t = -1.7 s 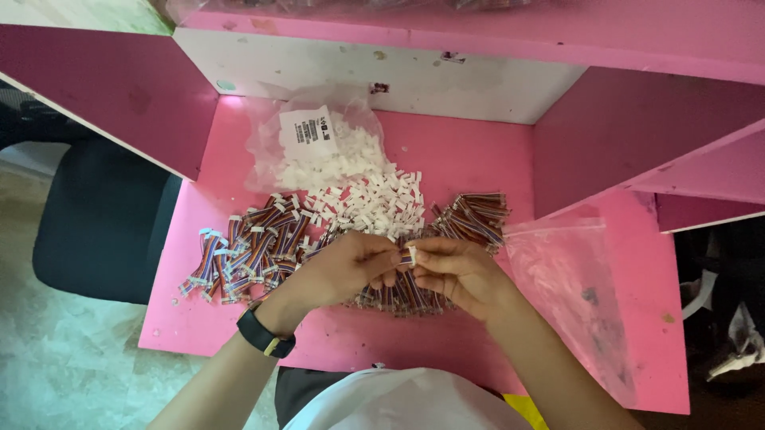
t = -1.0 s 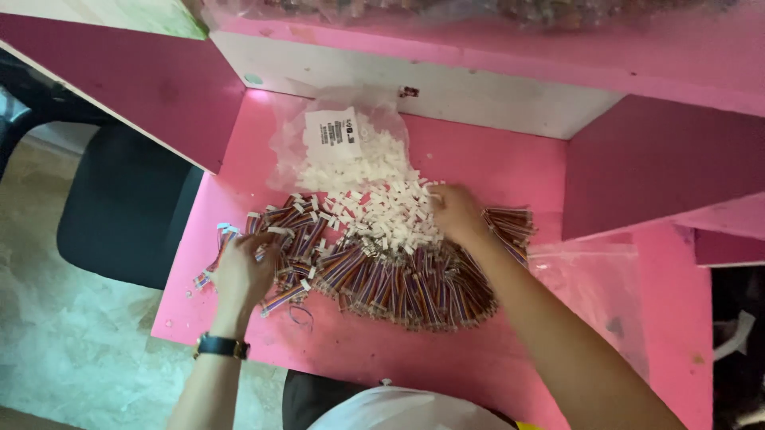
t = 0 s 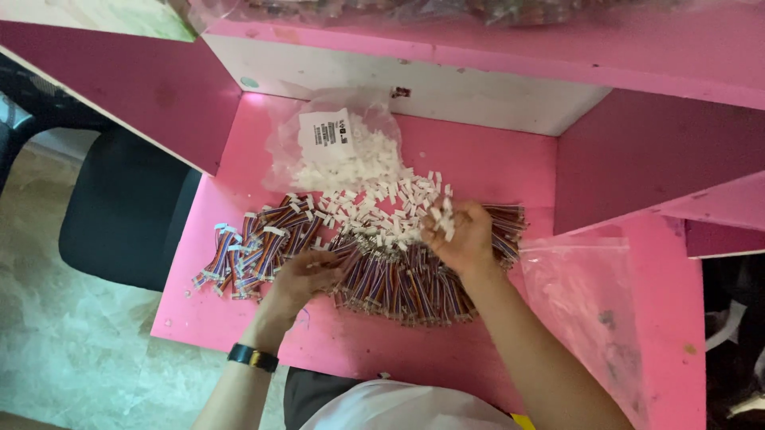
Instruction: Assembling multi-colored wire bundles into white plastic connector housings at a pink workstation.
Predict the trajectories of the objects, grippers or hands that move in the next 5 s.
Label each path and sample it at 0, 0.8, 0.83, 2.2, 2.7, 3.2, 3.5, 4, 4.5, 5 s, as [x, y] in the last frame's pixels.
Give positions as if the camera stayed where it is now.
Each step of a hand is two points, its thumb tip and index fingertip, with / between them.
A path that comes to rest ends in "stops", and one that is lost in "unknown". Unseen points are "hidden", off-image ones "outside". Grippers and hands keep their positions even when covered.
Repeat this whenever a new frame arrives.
handful of white connector housings: [443, 221] hidden hidden [456, 292] [459, 303] [462, 305] [463, 307] stops
multi-colored wire bundle: [339, 258] [407, 253] [407, 255] [397, 308] [396, 311] [379, 315] stops
white connector housing: hidden hidden hidden [420, 275] [430, 284] [426, 293] stops
left hand: [344, 272]/[334, 258] [411, 281]/[421, 284] [412, 281]/[421, 282] [417, 287]/[421, 290] [420, 302]/[428, 299] [410, 305]/[416, 311] [411, 309]/[415, 313] stops
right hand: [453, 199]/[443, 200] [410, 291]/[415, 300] [411, 295]/[414, 302] [438, 267]/[437, 265] [435, 291]/[416, 278] [441, 294]/[428, 282] [441, 297]/[428, 283] [440, 299]/[428, 282] stops

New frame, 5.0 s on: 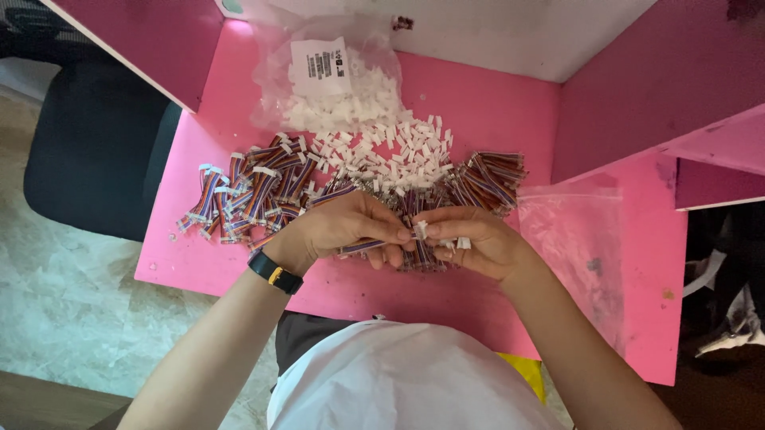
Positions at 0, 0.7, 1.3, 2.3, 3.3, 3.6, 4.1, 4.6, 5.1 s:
handful of white connector housings: [457, 244] [461, 245] [459, 238] [449, 226] [442, 230] [450, 221] hidden hidden hidden
multi-colored wire bundle: [372, 244] [372, 245] [374, 248] [381, 244] [391, 234] [394, 221] [384, 208] hidden hidden
white connector housing: [420, 229] [416, 229] [416, 236] [414, 224] [407, 233] [416, 218] [406, 204] hidden hidden
multi-colored wire bundle: hidden hidden hidden hidden hidden hidden hidden [414, 246] [416, 209]
left hand: [407, 239]/[409, 242] [407, 239]/[405, 244] [406, 239]/[406, 248] [408, 230]/[409, 241] [394, 235]/[394, 249] [403, 233]/[405, 246] [391, 217]/[403, 223] [342, 189]/[342, 179] [428, 228]/[432, 231]
right hand: [435, 235]/[422, 216] [429, 232]/[417, 218] [430, 242]/[424, 226] [415, 233]/[414, 220] [405, 239]/[405, 225] [418, 228]/[414, 210] [421, 208]/[418, 207] [415, 265]/[424, 262] [424, 245]/[425, 256]

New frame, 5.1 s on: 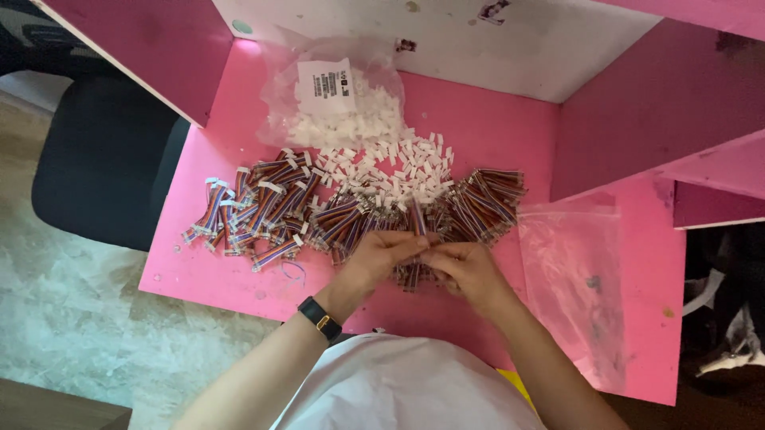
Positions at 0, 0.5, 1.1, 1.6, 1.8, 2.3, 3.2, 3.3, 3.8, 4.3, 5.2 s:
handful of white connector housings: hidden hidden [458, 255] [462, 268] [465, 270] [472, 265] [470, 267] [471, 268] [459, 250] [460, 248] hidden
multi-colored wire bundle: [418, 223] [417, 273] [398, 259] [402, 263] [402, 267] [390, 268] [389, 267] [389, 268] [406, 252] [407, 247] [405, 235]
white connector housing: hidden hidden [420, 227] [430, 237] [433, 246] [436, 250] [431, 252] [432, 253] [426, 247] [426, 245] [423, 234]
left hand: [430, 242]/[434, 245] [430, 252]/[433, 263] [416, 236]/[421, 238] [420, 246]/[427, 246] [423, 255]/[431, 254] [422, 258]/[424, 260] [424, 259]/[424, 263] [423, 261]/[423, 264] [422, 260]/[419, 263] [416, 256]/[414, 267] [411, 244]/[413, 255]
right hand: [426, 258]/[427, 269] [432, 233]/[427, 238] [443, 238]/[431, 227] [439, 247]/[431, 250] [439, 249]/[428, 255] [449, 250]/[436, 240] [444, 257]/[434, 244] [443, 256]/[434, 244] [430, 254]/[427, 246] [431, 252]/[427, 242] [426, 243]/[422, 231]

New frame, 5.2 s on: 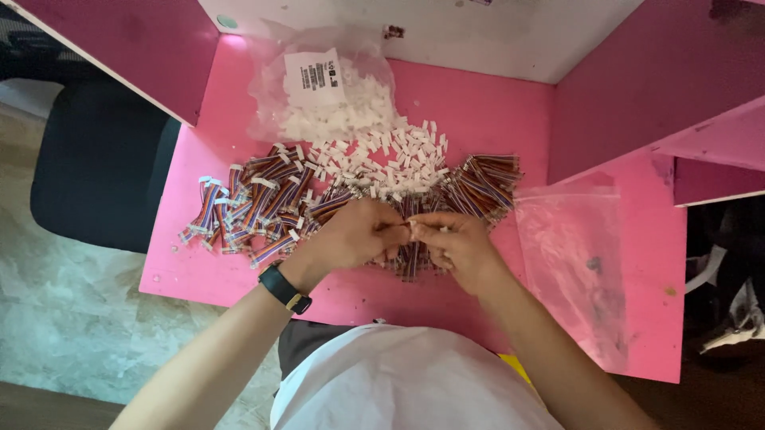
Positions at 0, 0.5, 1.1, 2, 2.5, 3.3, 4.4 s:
handful of white connector housings: hidden hidden hidden [442, 227] [443, 224] [451, 225] [459, 227]
multi-colored wire bundle: [392, 226] [254, 160] [241, 143] stops
multi-colored wire bundle: hidden [406, 250] [407, 200] [387, 235] [391, 233] [378, 229] [381, 227]
white connector housing: hidden hidden hidden [412, 202] [423, 203] [423, 209] [422, 214]
left hand: [400, 235]/[403, 246] [333, 200]/[329, 186] [419, 219]/[423, 222] [406, 209]/[414, 213] [414, 211]/[423, 215] [409, 215]/[412, 221] [408, 221]/[410, 227]
right hand: [416, 234]/[413, 222] [403, 271]/[412, 272] [417, 240]/[417, 242] [426, 213]/[419, 202] [427, 198]/[406, 193] [436, 210]/[426, 197] [435, 214]/[421, 202]

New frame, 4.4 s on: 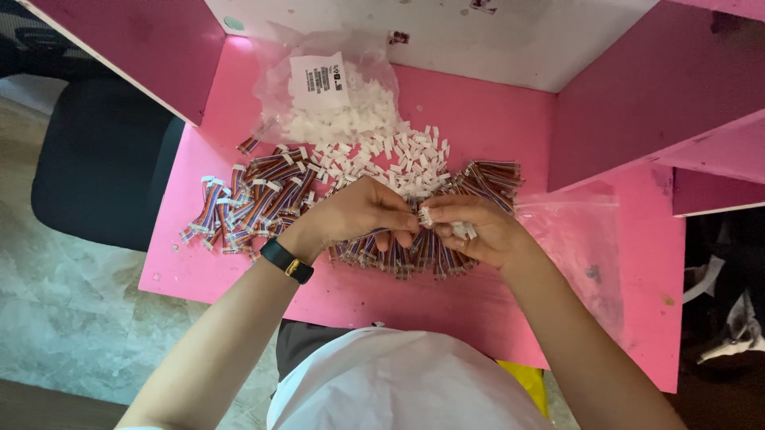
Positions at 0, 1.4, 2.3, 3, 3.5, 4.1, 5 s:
handful of white connector housings: [463, 231] [443, 216] hidden hidden hidden hidden hidden
multi-colored wire bundle: [385, 229] [393, 214] hidden hidden hidden hidden hidden
white connector housing: [426, 217] [411, 212] hidden hidden hidden hidden hidden
multi-colored wire bundle: hidden hidden hidden [433, 229] [435, 218] [437, 203] [414, 236]
left hand: [412, 224]/[414, 229] [396, 223]/[400, 237] [395, 263]/[404, 274] [413, 254]/[414, 262] [427, 197]/[442, 230] [436, 230]/[436, 215] [414, 199]/[428, 204]
right hand: [439, 217]/[425, 205] [410, 223]/[410, 210] [465, 251]/[470, 262] [435, 233]/[445, 233] [451, 231]/[445, 218] [438, 236]/[428, 241] [423, 263]/[418, 269]

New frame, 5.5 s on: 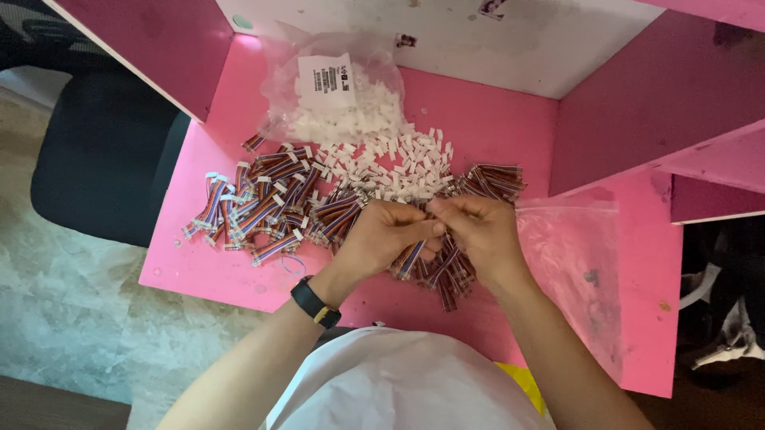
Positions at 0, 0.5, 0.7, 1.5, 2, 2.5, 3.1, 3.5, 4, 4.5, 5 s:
handful of white connector housings: hidden hidden hidden [455, 258] [461, 263] [460, 261] [467, 263] [461, 243] [455, 239] hidden hidden
multi-colored wire bundle: [414, 251] [411, 246] [408, 246] [394, 270] [385, 271] [383, 260] [383, 258] [403, 240] [401, 234] [248, 207] hidden
left hand: [434, 231]/[434, 237] [435, 219]/[443, 237] [430, 220]/[434, 235] [417, 255]/[424, 261] [416, 263]/[417, 269] [419, 253]/[421, 261] [417, 255]/[417, 259] [415, 250]/[417, 258] [404, 244]/[406, 263] [273, 202]/[267, 198] [352, 198]/[357, 194]
right hand: [441, 203]/[436, 208] [448, 198]/[447, 233] [445, 202]/[442, 232] [436, 245]/[426, 230] [447, 246]/[432, 239] [447, 248]/[433, 234] [445, 247]/[432, 233] [427, 252]/[425, 240] [425, 247]/[418, 234] [511, 216]/[513, 211] [517, 217]/[521, 215]

